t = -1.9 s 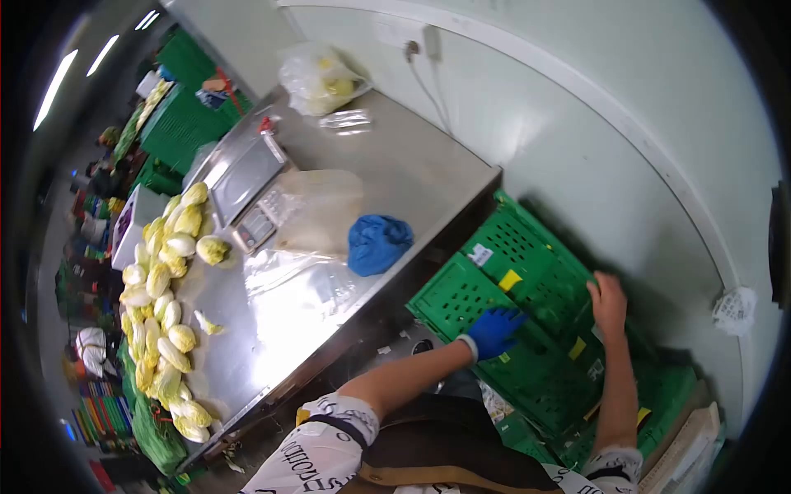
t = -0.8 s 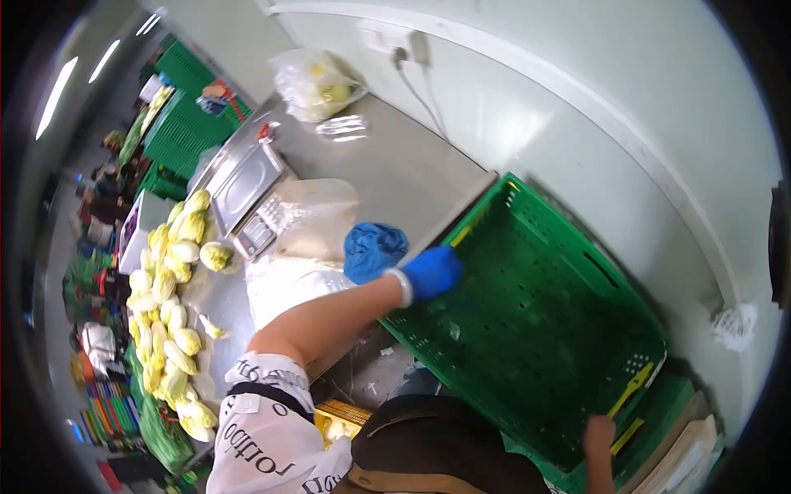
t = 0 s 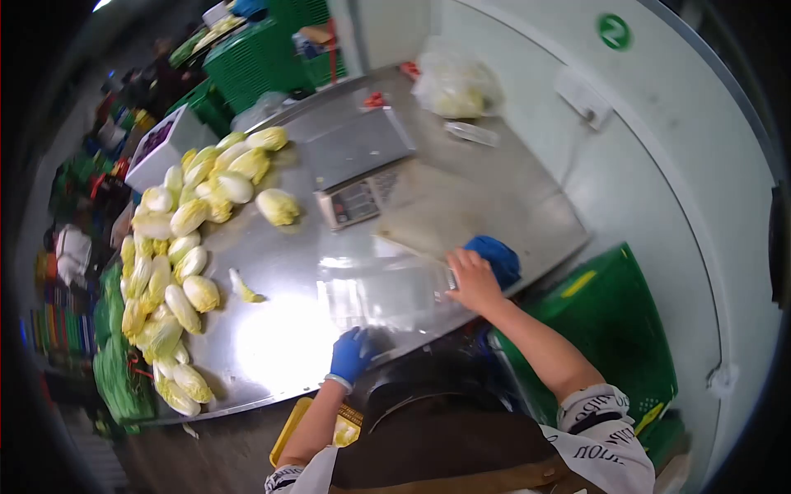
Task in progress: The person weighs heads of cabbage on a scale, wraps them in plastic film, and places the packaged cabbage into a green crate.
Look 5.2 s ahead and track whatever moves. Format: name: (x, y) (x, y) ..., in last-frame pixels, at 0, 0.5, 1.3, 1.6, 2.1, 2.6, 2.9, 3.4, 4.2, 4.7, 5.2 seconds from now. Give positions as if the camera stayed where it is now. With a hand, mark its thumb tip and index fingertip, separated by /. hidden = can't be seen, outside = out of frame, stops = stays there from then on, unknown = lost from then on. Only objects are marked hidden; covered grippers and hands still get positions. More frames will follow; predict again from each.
napa cabbage head: (201, 293) (193, 288) (256, 208) (333, 143) (332, 145) (351, 145) (350, 176) (332, 322) (360, 282) (440, 293) (436, 338)
napa cabbage head: (183, 309) (183, 309) (183, 309) (191, 300) (221, 283) (310, 158) (320, 155) (324, 163) stops
translucent plastic wrapping sheet: (430, 216) (430, 216) (430, 216) (430, 216) (430, 216) (430, 216) (430, 216) (430, 216) (365, 291) (459, 305) (443, 347)
clear plastic bag: hidden hidden hidden hidden hidden hidden hidden hidden hidden (359, 269) (385, 265)
left hand: (372, 350)/(365, 330) (205, 283)/(184, 291) (196, 281)/(174, 280) (198, 300)/(177, 302) (202, 284)/(221, 277) (312, 151)/(290, 143) (317, 158)/(302, 144) (255, 389)/(246, 377) (325, 296)/(328, 291) (383, 301)/(382, 286) (395, 299)/(397, 295)
right hand: (454, 288)/(454, 256) (329, 316)/(336, 302) (251, 215)/(265, 196) (334, 155)/(344, 122) (355, 131)/(381, 119) (358, 142)/(364, 136) (360, 183)/(370, 159) (340, 319)/(322, 304) (377, 266)/(385, 264) (444, 275)/(443, 279) (444, 320)/(437, 323)

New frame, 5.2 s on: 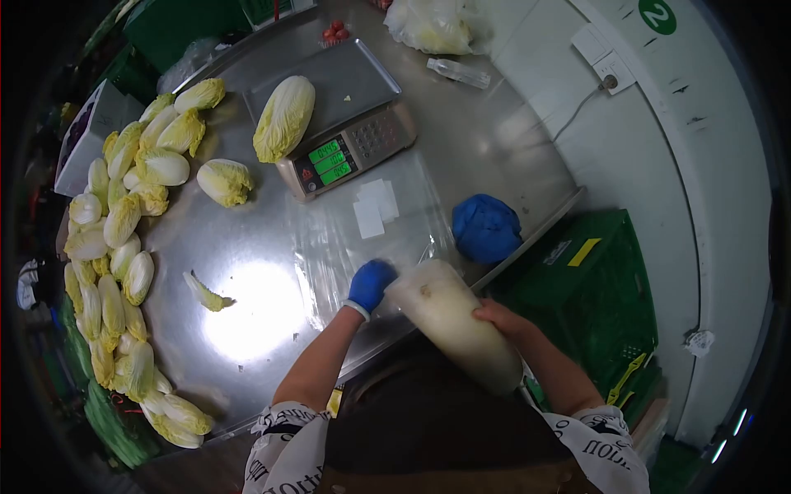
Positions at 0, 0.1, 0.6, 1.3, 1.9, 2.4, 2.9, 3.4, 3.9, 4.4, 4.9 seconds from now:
napa cabbage head: (463, 331) (457, 334) (426, 278) (357, 344) (352, 365) (349, 354) (353, 351) (353, 351) (363, 359) (345, 363) (487, 319)
translucent plastic wrapping sheet: (455, 325) (451, 329) (430, 266) (380, 321) (380, 186) (405, 211) stops
clear plastic bag: (377, 241) (384, 244) (394, 270) (357, 355) (346, 376) (361, 374) (369, 370) (372, 375) (360, 365) (345, 362) (486, 315)
left hand: (393, 279)/(394, 273) (387, 271)/(390, 268) (453, 317)/(450, 293) (336, 362)/(355, 368) (315, 368)/(335, 370) (343, 400)/(359, 394) (365, 416)/(371, 410) (356, 427)/(348, 417) (328, 385)/(338, 387) (341, 379)/(325, 364) (470, 350)/(448, 310)
right hand: (473, 313)/(456, 310) (466, 311)/(452, 315) (444, 281)/(433, 278) (353, 397)/(352, 380) (392, 362)/(372, 340) (425, 365)/(418, 362) (395, 442)/(391, 437) (459, 371)/(444, 365) (389, 343)/(400, 360) (376, 393)/(353, 377) (509, 338)/(507, 299)

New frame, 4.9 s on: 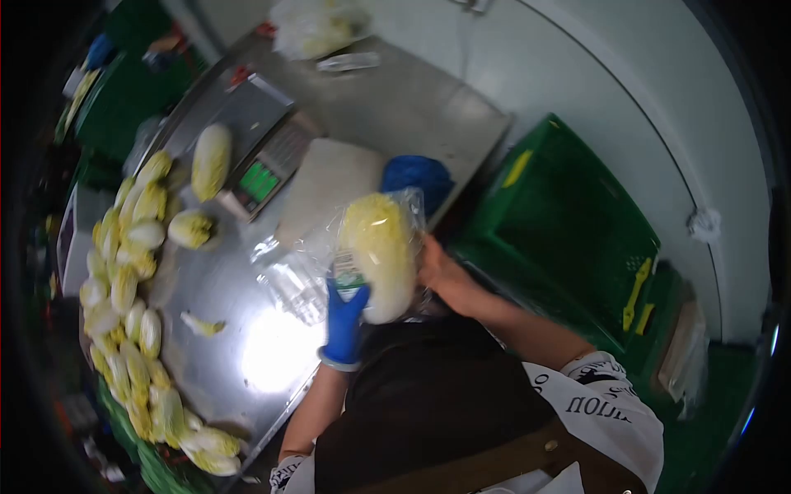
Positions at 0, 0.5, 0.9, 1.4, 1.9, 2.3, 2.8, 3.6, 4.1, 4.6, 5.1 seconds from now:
napa cabbage head: (377, 257) (545, 187) (531, 184) (528, 191) stops
napa cabbage head: (211, 161) (211, 161) (211, 161) (211, 161) (213, 162) (284, 276) (319, 282) (428, 294) (389, 314) (350, 287) (338, 348)
translucent plastic wrapping sheet: (328, 191) (328, 191) (339, 204) (294, 279) (311, 281) (311, 286) (326, 276) (444, 282) (412, 283) (371, 261) (353, 315)
clear plastic bag: (377, 253) (543, 190) (531, 187) stops
clear plastic bag: hidden hidden hidden hidden hidden hidden hidden (311, 244) (323, 239) (324, 289) (349, 343)
left hand: (373, 292)/(350, 262) (326, 256)/(313, 260) (315, 243)/(308, 231) (224, 310)/(248, 288) (278, 313)/(259, 298) (280, 326)/(266, 305) (273, 304)/(280, 296) (308, 273)/(309, 270) (327, 261)/(330, 257) (353, 323)/(342, 307) (328, 368)/(346, 362)
right hand: (411, 270)/(412, 236) (555, 180)/(549, 177) (530, 160)/(538, 144) (315, 329)/(313, 325) (197, 164)/(223, 128) (277, 285)/(273, 237) (316, 259)/(320, 251) (424, 266)/(413, 266) (383, 285)/(376, 300) (353, 273)/(347, 275) (318, 357)/(310, 332)

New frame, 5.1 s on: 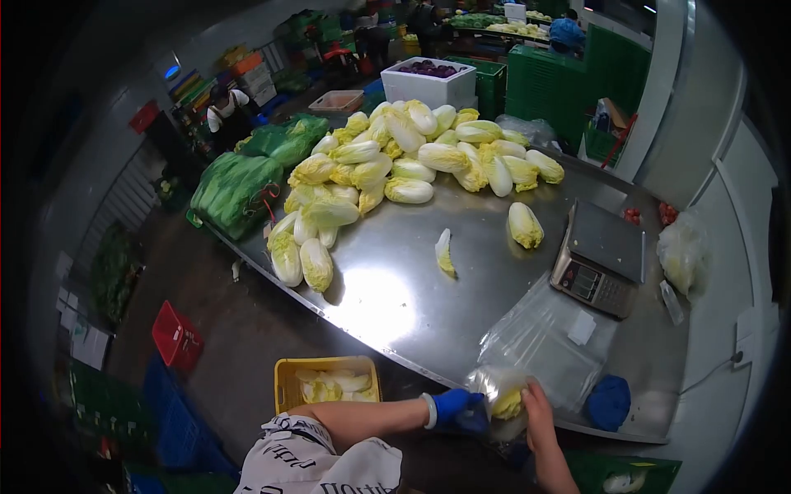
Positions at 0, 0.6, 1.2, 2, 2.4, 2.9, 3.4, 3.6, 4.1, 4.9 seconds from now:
napa cabbage head: (507, 401) (498, 376) (489, 377) (491, 385) (491, 385) (492, 389) (487, 377) (501, 362) (652, 436) outside
translucent plastic wrapping sheet: (504, 398) (639, 301) (580, 349) (580, 349) (580, 349) (580, 349) (580, 349) (580, 349) (580, 349) (553, 351)
clear plastic bag: (494, 405) (492, 383) (484, 394) (487, 406) (482, 405) (489, 394) (484, 381) (497, 364) (651, 437) outside
left hand: (485, 397)/(491, 410) (468, 370)/(476, 380) (443, 403)/(450, 411) (445, 421)/(454, 424) (428, 411)/(435, 405) (455, 388)/(458, 394) (451, 380)/(454, 384) (465, 366)/(463, 348) (602, 444)/(613, 415) (524, 350)/(519, 359)
right hand: (523, 393)/(528, 378) (640, 390)/(645, 380) (515, 429)/(513, 422) (451, 454)/(458, 448) outside/(518, 485) (524, 407)/(516, 417) (486, 409)/(493, 387) (486, 392)/(498, 368) (624, 453)/(633, 442) (642, 488)/(650, 488)

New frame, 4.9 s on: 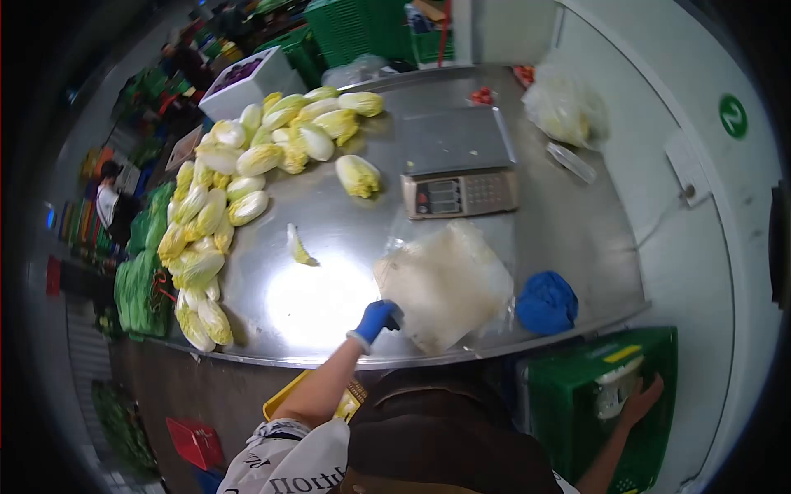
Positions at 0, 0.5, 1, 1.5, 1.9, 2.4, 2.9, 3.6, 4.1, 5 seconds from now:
napa cabbage head: (260, 159) (256, 157) (284, 157) (439, 144) (445, 145) (480, 190) (415, 281) (450, 281) (505, 394) (457, 326)
napa cabbage head: (290, 154) (290, 154) (290, 154) (320, 146) (308, 125) (417, 125) (422, 133) stops
translucent plastic wrapping sheet: (445, 284) (401, 284) (411, 289) (411, 289) (411, 289) (411, 289) (405, 287) (466, 286) (507, 397) (456, 330)
clear plastic bag: hidden hidden hidden hidden hidden hidden hidden hidden (444, 268) (460, 307)
left hand: (399, 307)/(404, 316) (267, 185)/(255, 150) (275, 165)/(270, 146) (317, 144)/(327, 135) (313, 127)/(306, 102) (419, 138)/(440, 121) (344, 255)/(344, 253) (425, 299)/(414, 279) (442, 297)/(444, 293) (442, 309)/(445, 305)
right hand: (639, 378)/(651, 374) (379, 309)/(373, 296) (317, 184)/(312, 190) (429, 131)/(453, 125) (489, 130)/(503, 134) (485, 182)/(485, 179) (417, 279)/(422, 250) (447, 263)/(450, 259) (525, 365)/(507, 369) (478, 305)/(478, 298)

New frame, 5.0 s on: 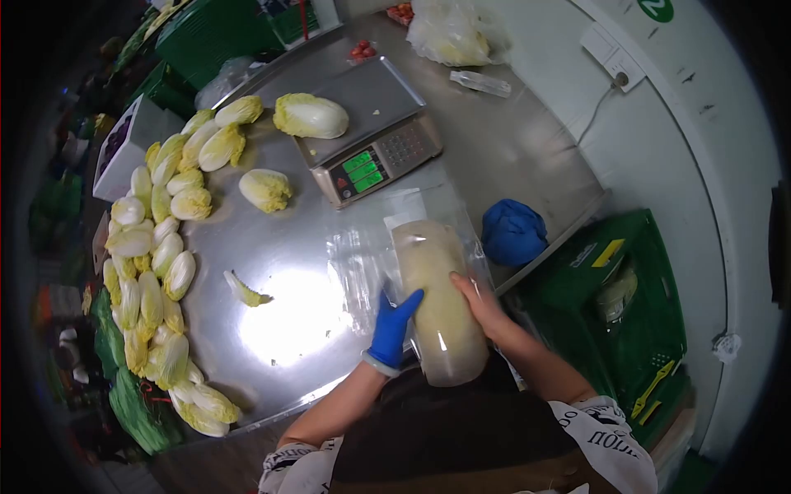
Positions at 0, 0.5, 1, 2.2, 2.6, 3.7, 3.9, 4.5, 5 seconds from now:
napa cabbage head: (441, 303) (387, 334) (379, 329) (390, 343) (390, 343) (383, 338) (408, 332) (661, 322) (624, 307)
translucent plastic wrapping sheet: (439, 303) (391, 324) (494, 131) (430, 179) stops
clear plastic bag: (435, 284) (381, 343) (375, 337) (399, 364) (401, 363) (382, 341) (411, 331) (656, 321) (621, 309)
left hand: (420, 298)/(421, 290) (357, 343)/(374, 343) (342, 344)/(362, 355) (389, 412)/(397, 405) (379, 415)/(369, 401) (372, 361)/(355, 348) (371, 340)/(366, 310) (555, 313)/(552, 298) (438, 216)/(451, 227)
right hand: (455, 275)/(448, 265) (378, 376)/(383, 330) (505, 321)/(493, 305) (431, 433)/(430, 425) (496, 375)/(484, 365) (408, 371)/(393, 353) (426, 336)/(427, 308) (657, 328)/(665, 327) (634, 310)/(634, 313)

